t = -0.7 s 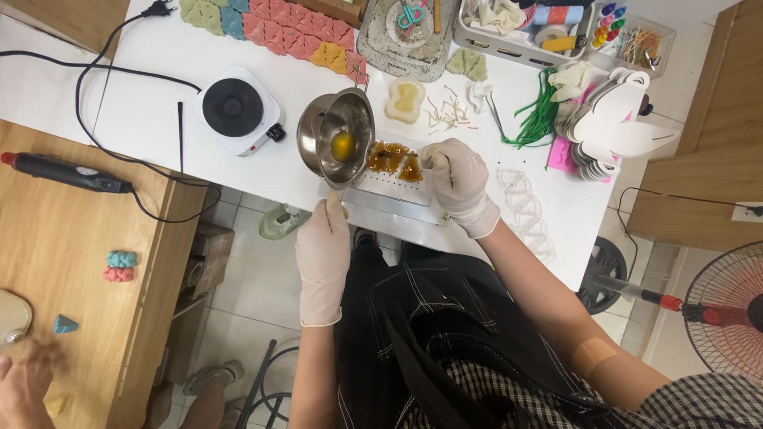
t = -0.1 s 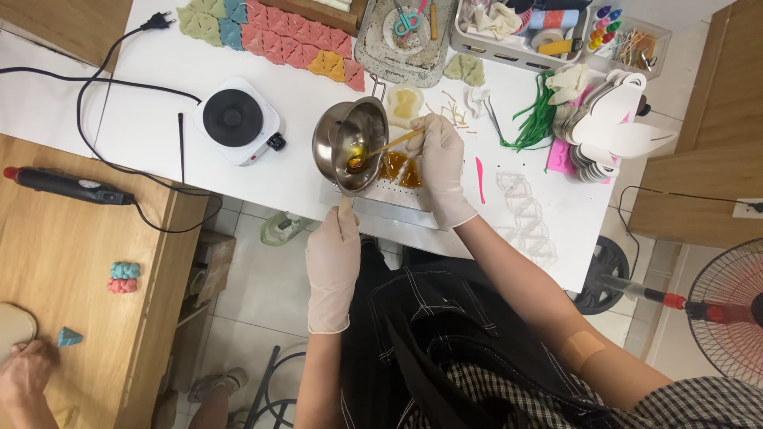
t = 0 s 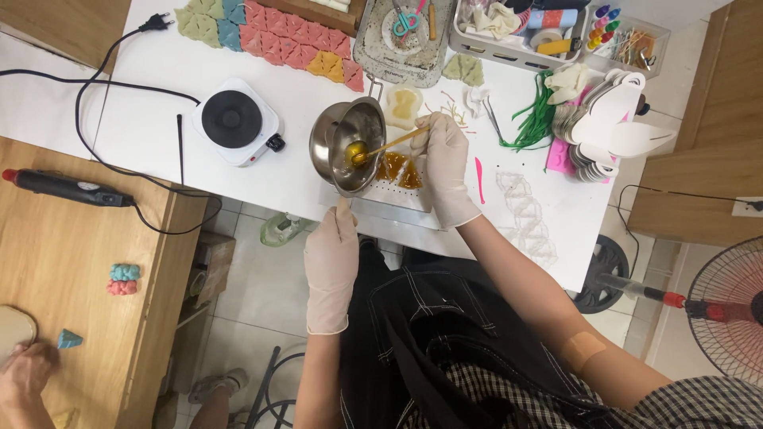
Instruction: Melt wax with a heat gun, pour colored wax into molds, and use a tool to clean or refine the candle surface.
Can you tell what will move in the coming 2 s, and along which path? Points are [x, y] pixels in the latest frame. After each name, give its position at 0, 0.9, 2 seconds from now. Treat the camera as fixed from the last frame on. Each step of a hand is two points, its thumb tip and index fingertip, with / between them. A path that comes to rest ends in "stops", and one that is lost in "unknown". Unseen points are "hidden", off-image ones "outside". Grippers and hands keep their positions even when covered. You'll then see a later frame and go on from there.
long thin gold spoon: [391, 144] [415, 163] [410, 147]
right hand: [441, 116]/[421, 127] [451, 154]/[444, 159] [463, 121]/[443, 131]

